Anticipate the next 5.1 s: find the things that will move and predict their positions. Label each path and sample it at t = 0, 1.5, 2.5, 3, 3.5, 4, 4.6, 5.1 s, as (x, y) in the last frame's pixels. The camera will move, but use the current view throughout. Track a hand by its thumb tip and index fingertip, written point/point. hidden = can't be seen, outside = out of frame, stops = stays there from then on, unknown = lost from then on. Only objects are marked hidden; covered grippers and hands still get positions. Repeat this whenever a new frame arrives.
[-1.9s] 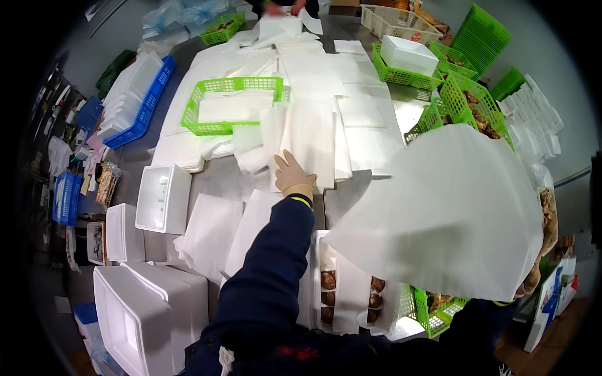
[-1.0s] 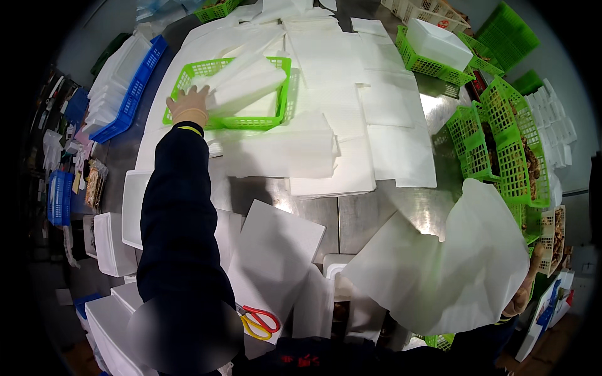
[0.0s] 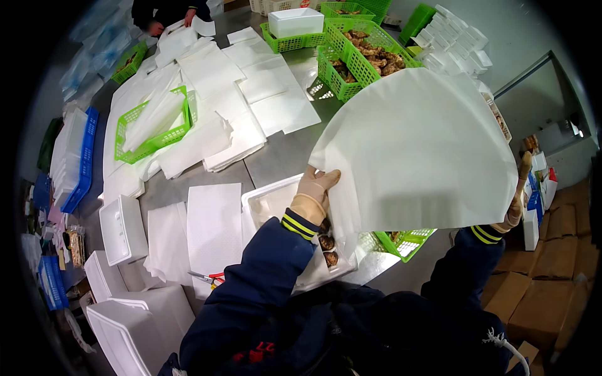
large thin white paper sheet: (414, 155) (280, 222) (298, 241) stops
folded stack of thin white paper: (195, 146) (195, 146) (195, 146) (183, 153) (165, 167) stops
long embossed white paper towel: hidden hidden hidden (235, 136) (222, 80) (222, 108) (240, 130) (259, 159)
left hand: (339, 171)/(331, 160) (285, 226)/(272, 203) (279, 201)/(275, 186) (223, 152)/(220, 135) (196, 162)/(181, 145) (202, 121)/(203, 126) (232, 158)/(215, 145) (255, 213)/(233, 194)
right hand: (509, 201)/(519, 148) (293, 249)/(294, 225) (274, 154)/(265, 146) (223, 120)/(219, 115) (241, 73)/(234, 70) (237, 85)/(244, 64) (275, 132)/(270, 123) (316, 198)/(306, 187)

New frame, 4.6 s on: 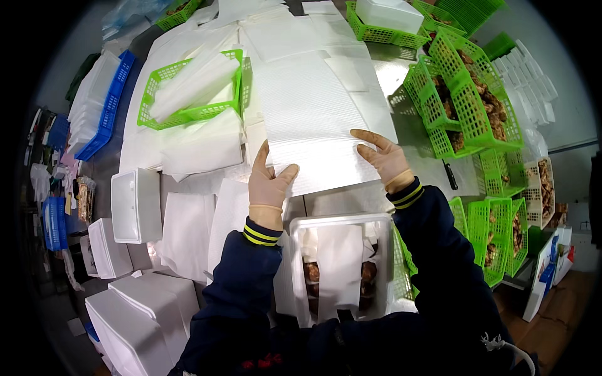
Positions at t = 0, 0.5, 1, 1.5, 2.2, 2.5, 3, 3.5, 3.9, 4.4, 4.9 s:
long embossed white paper towel: (309, 127) (327, 178) (321, 182) (336, 180) (328, 256) (335, 251) (339, 260) (334, 248) (334, 248) (334, 248) (333, 241)
curved matsutake mushroom with tapered stem: hidden hidden hidden hidden (430, 277) (430, 276) (435, 274) (355, 310) (352, 312) (354, 310) (356, 308)
left hand: (296, 168)/(275, 142) (309, 250)/(287, 217) (305, 264)/(302, 244) (310, 266)/(314, 265) (330, 327)/(339, 317) (342, 327)/(353, 312) (360, 326)/(364, 301) (331, 309)/(345, 298) (334, 315)/(343, 299) (340, 316)/(343, 299) (341, 317)/(346, 302)
right hand: (357, 150)/(352, 135) (381, 250)/(375, 234) (371, 250)/(370, 238) (398, 256)/(395, 257) (363, 322)/(363, 308) (418, 289)/(428, 274) (431, 287)/(443, 270) (382, 309)/(377, 291) (370, 305)/(363, 287) (374, 305)/(366, 288) (381, 232)/(392, 209)

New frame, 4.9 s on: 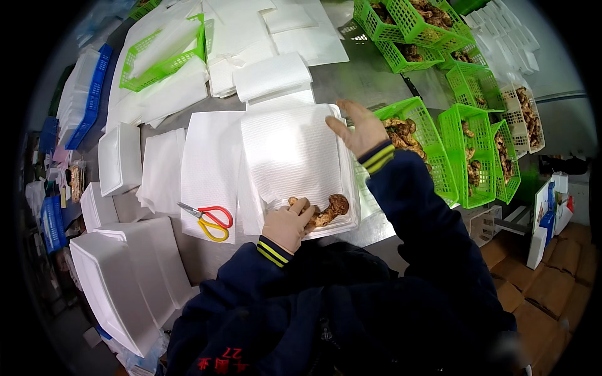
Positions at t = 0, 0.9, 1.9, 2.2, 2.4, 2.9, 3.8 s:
left hand: (310, 230)/(312, 209) (275, 191)/(253, 166) (268, 197)/(262, 186) (272, 198)/(267, 195) (271, 198)/(265, 201) (305, 217)/(309, 188) (302, 227)/(300, 197)
right hand: (328, 120)/(339, 103) (352, 152)/(339, 146) (340, 189)/(338, 176) (336, 182)/(334, 178) (336, 188)/(343, 183) (334, 195)/(347, 185) (373, 182)/(373, 168)

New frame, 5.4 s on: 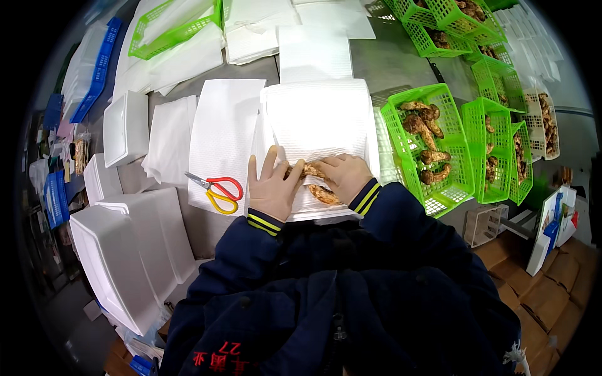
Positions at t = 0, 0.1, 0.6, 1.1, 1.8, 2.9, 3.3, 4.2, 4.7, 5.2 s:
arched matsutake mushroom with round cap: (437, 175) (437, 175) (437, 175) (437, 175) (437, 175) (437, 175) (427, 181) (336, 148) (327, 151) (329, 152)
left hand: (300, 181)/(301, 161) (299, 179)/(300, 161) (315, 190)/(317, 161) (287, 158)/(278, 146) (282, 156)/(280, 159) (304, 178)/(307, 151) (303, 165)/(302, 139) (308, 183)/(320, 165) (307, 180)/(306, 155) (310, 177)/(313, 151)
right hand: (326, 179)/(317, 163) (326, 179)/(318, 164) (354, 126)/(364, 120) (368, 149)/(371, 131) (354, 152)/(353, 153) (358, 183)/(365, 164) (426, 171)/(451, 176) (357, 139)/(351, 120) (351, 166)/(336, 146) (346, 158)/(341, 142)

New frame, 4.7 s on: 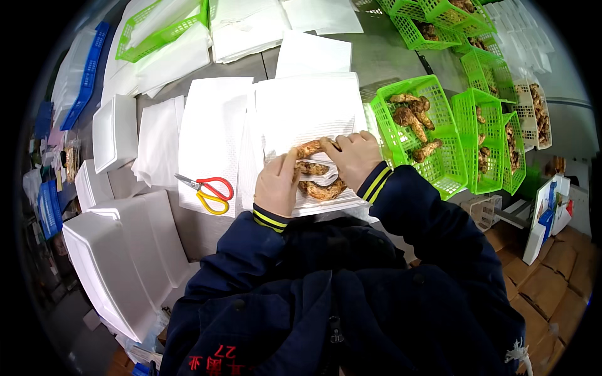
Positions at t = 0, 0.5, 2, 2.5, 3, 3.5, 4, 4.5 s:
arched matsutake mushroom with round cap: (316, 146) (319, 147) (322, 158) stops
left hand: (297, 176)/(295, 150) (300, 172)/(302, 145) (299, 169)/(306, 147) (309, 170)/(315, 149) (285, 139)/(253, 105) (276, 147)/(269, 148) (315, 159)/(319, 140) (305, 160)/(301, 137)
right hand: (342, 159)/(325, 140) (336, 152)/(330, 136) (338, 159)/(318, 147) (344, 158)/(333, 143) (353, 122)/(355, 123) (346, 134)/(350, 133) (349, 140)/(362, 127) (314, 156)/(315, 143)

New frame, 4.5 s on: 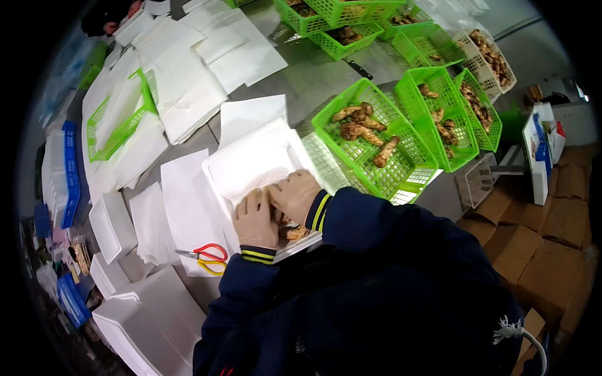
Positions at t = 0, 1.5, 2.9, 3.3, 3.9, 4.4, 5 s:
short straight matsutake mushroom: (387, 151) (260, 194) (267, 191) (263, 195) stops
left hand: (274, 208)/(263, 189) (248, 211)/(244, 189) (251, 210)/(252, 187) (246, 202)/(230, 180) (226, 179)/(226, 177) (233, 187)/(233, 182) (257, 201)/(250, 180)
right hand: (279, 202)/(277, 190) (280, 189)/(264, 181) (283, 177)/(282, 167) (289, 151)/(295, 150) (299, 168)/(299, 168) (295, 164)/(294, 158) (298, 169)/(305, 159)

